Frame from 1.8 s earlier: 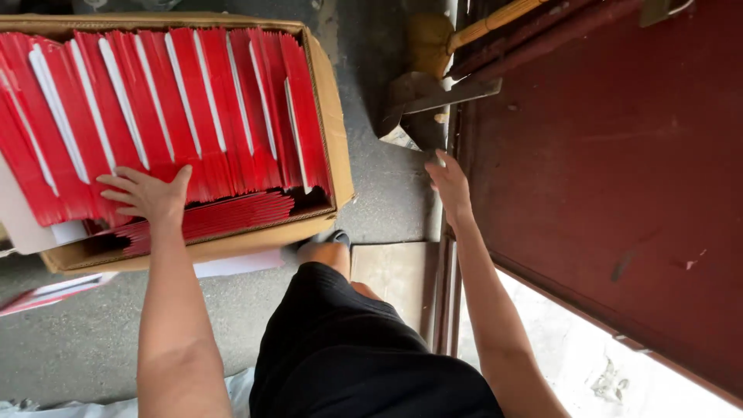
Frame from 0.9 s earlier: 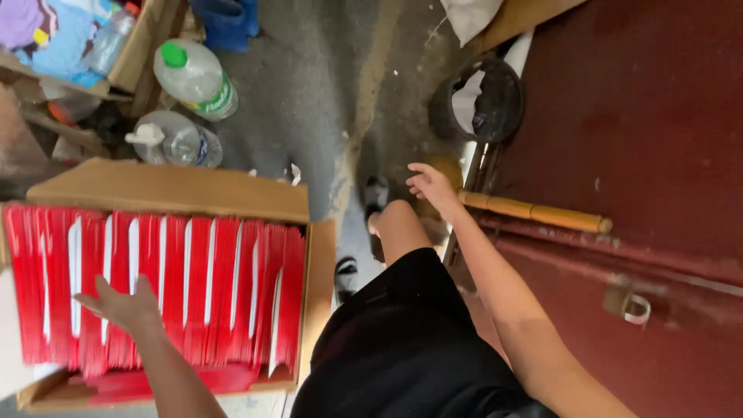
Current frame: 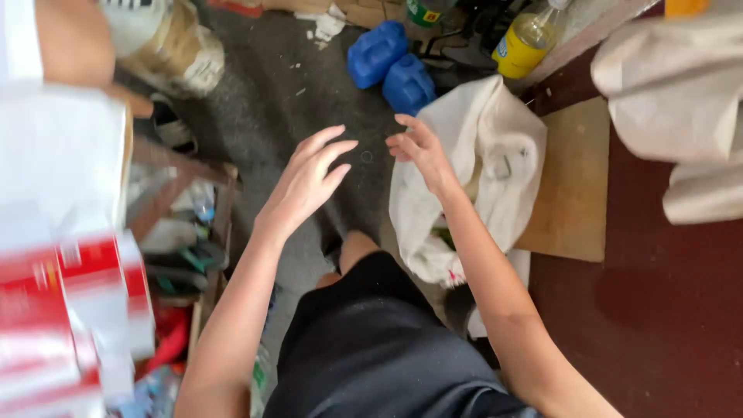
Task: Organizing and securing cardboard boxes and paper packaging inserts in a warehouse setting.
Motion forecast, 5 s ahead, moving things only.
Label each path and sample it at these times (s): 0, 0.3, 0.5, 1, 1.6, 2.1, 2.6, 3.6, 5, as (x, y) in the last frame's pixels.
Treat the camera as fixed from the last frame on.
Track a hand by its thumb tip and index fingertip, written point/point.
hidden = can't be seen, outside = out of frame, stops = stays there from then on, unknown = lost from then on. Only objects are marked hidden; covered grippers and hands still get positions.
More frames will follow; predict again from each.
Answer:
twine roll in plastic bag: hidden hidden hidden outside outside outside (587, 157) outside outside
green twine strand: hidden hidden hidden hidden outside (411, 32) (429, 260) outside outside
left hand: (346, 168)/(352, 144) outside outside outside outside outside (530, 106)/(582, 137) outside outside
right hand: (399, 136)/(397, 118) (399, 34)/(400, 27) outside outside outside (345, 44)/(354, 51) outside outside outside

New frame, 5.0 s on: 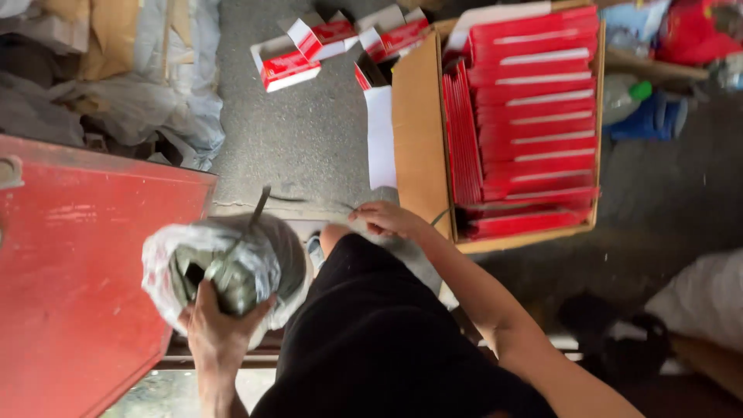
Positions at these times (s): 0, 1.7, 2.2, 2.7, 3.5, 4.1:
cardboard box of red flat cartons: (511, 128) (511, 128) (511, 128) (511, 128) (511, 128) (598, 95)
twine roll in plastic bag: (223, 273) outside hidden hidden hidden hidden
green twine strand: (308, 203) outside (648, 24) (598, 49) (574, 135) (666, 124)
left hand: (272, 305)/(222, 293) outside outside outside (580, 39)/(566, 32) outside
right hand: (357, 217)/(350, 226) (683, 25)/(699, 20) (663, 113)/(671, 111) (600, 244)/(599, 245) (573, 243)/(563, 244) (680, 273)/(653, 265)

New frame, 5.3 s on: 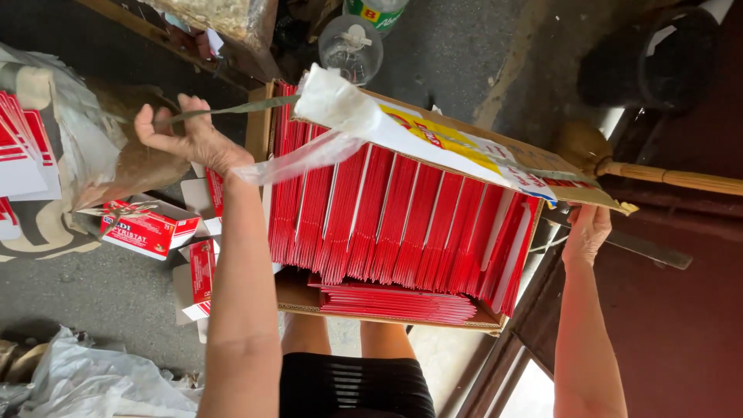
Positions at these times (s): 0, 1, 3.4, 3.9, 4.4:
cardboard box of red flat cartons: (397, 215) (382, 212) (377, 209) (383, 228) (383, 228)
green twine strand: (250, 107) (486, 137) (345, 64) hidden hidden
left hand: (176, 101)/(156, 106) (255, 91)/(248, 90) unknown
right hand: (591, 194)/(579, 193) (582, 202)/(588, 186) (587, 163)/(588, 158) (585, 230)/(571, 228) (493, 328)/(493, 329)

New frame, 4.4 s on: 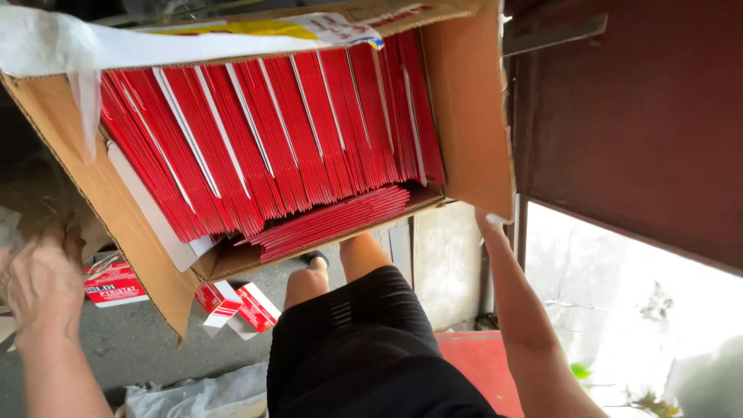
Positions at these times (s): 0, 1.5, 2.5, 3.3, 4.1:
green twine strand: hidden (463, 226) (300, 303) (279, 300) (303, 276)
torn yellow and white label piece: hidden (269, 292) (269, 292) (322, 209) outside
left hand: (66, 245)/(64, 240) (180, 307)/(182, 308) (385, 281)/(402, 273) (401, 298)/(404, 298) (394, 272)/(398, 278)
right hand: (481, 192)/(482, 193) (454, 237)/(446, 241) (393, 281)/(391, 283) (224, 247)/(207, 210) (701, 48)/outside

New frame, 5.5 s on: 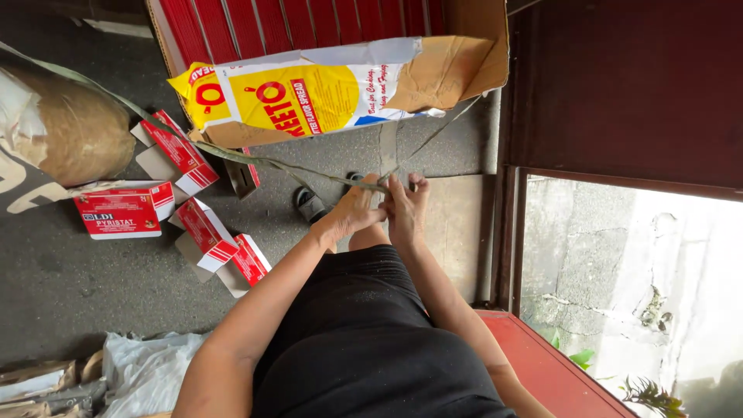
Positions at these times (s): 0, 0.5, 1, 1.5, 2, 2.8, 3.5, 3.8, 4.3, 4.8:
cardboard box of red flat cartons: (331, 58) (331, 58) (331, 58) (331, 58) (331, 58) (331, 58) (331, 58) (331, 58) (320, 29) (322, 25)
green twine strand: (313, 174) (310, 220) (344, 186) (332, 190) (410, 152) (338, 164) (302, 150) (335, 154) (335, 153) hidden
left hand: (383, 213)/(386, 194) (246, 238)/(232, 222) (306, 166)/(315, 151) (281, 167)/(231, 158) (194, 180)/(207, 174) (170, 167)/(190, 165) (244, 174)/(262, 156) (246, 181)/(262, 172) (244, 177)/(252, 182) (246, 191)/(255, 194)
right hand: (395, 176)/(404, 174) (402, 177)/(391, 190) (401, 181)/(388, 194) (394, 181)/(380, 195) (362, 195)/(350, 207) (253, 208)/(244, 228) (238, 162)/(209, 166) (236, 160)/(210, 167) (365, 122)/(352, 102) outside

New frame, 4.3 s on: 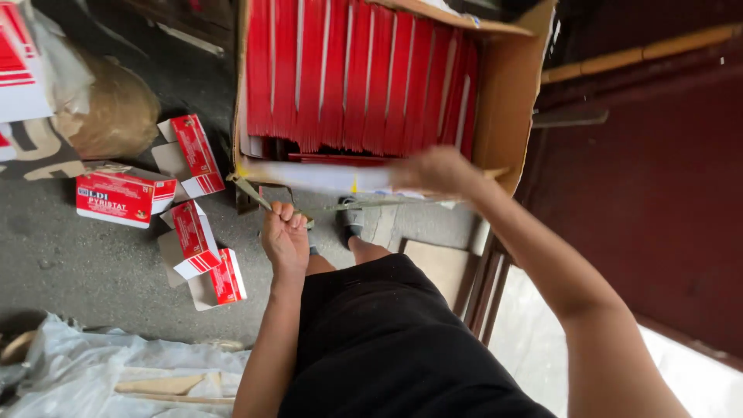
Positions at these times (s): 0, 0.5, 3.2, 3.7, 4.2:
green twine strand: (360, 206) hidden (460, 15) (461, 21) outside
right hand: (394, 186)/(387, 165) (350, 58)/outside (480, 26)/(485, 16) (503, 25)/(501, 23) outside

